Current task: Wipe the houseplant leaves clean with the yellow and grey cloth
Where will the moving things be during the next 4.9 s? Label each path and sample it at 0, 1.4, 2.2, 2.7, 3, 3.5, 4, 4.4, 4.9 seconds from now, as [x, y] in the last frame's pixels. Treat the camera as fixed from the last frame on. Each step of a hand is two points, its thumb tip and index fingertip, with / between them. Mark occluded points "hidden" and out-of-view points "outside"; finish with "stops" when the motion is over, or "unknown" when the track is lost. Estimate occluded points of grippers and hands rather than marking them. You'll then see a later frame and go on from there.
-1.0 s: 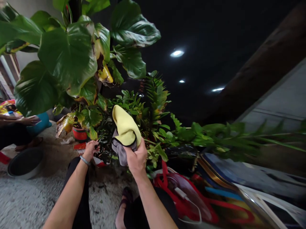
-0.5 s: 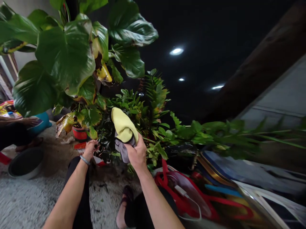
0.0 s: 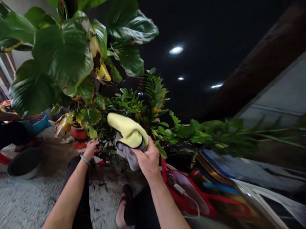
yellow and grey cloth: [129, 139] [121, 162] [120, 173] [124, 168] [132, 144] [129, 160] [124, 166] [123, 168] [123, 165]
left hand: [101, 142]/[98, 142] [109, 142]/[108, 144] [109, 142]/[105, 144] [107, 143]/[104, 145] [107, 143]/[105, 146] [106, 143]/[105, 145] stops
right hand: [129, 147]/[133, 135] [124, 162]/[124, 151] [123, 176]/[121, 163] [127, 167]/[126, 155] [131, 153]/[136, 142] [130, 162]/[131, 151] [126, 165]/[126, 154] [126, 169]/[126, 157] [126, 168]/[126, 158]

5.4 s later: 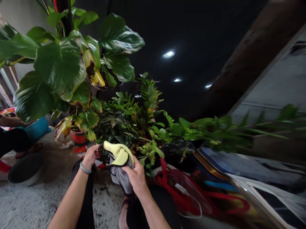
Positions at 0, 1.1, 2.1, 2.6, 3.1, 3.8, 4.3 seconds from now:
yellow and grey cloth: [121, 164] [117, 163] [121, 165] [119, 166] [119, 164] [131, 147] [127, 153]
left hand: [100, 145]/[98, 147] [101, 147]/[100, 144] [109, 150]/[109, 152] [106, 151]/[105, 153] [107, 151]/[105, 154] [105, 149]/[104, 153] [105, 149]/[104, 152]
right hand: [124, 163]/[123, 154] [117, 167]/[117, 160] [123, 162]/[123, 155] [120, 164]/[120, 157] [121, 163]/[121, 158] [131, 151]/[133, 143] [129, 158]/[130, 152]

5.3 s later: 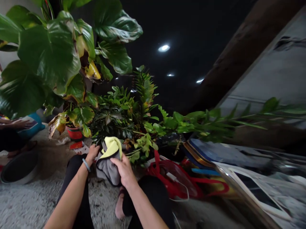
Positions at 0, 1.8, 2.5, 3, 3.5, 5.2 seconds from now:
yellow and grey cloth: [110, 159] [104, 132] [127, 136] [121, 147] [121, 145] [123, 115]
left hand: [101, 146]/[100, 148] [108, 135]/[97, 127] [126, 136]/[122, 129] [122, 142]/[118, 138] [123, 138]/[119, 133] [122, 120]/[117, 113]
right hand: [111, 159]/[111, 154] [127, 140]/[127, 140] [128, 138]/[127, 139] [126, 136]/[127, 137] unknown

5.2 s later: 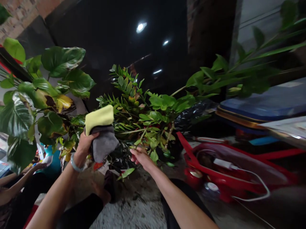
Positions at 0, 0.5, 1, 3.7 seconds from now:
yellow and grey cloth: [102, 130] [103, 127] hidden [111, 127]
right hand: [128, 150]/[133, 155] [129, 151]/[132, 155] [135, 151]/[135, 149] [142, 142]/[147, 144]

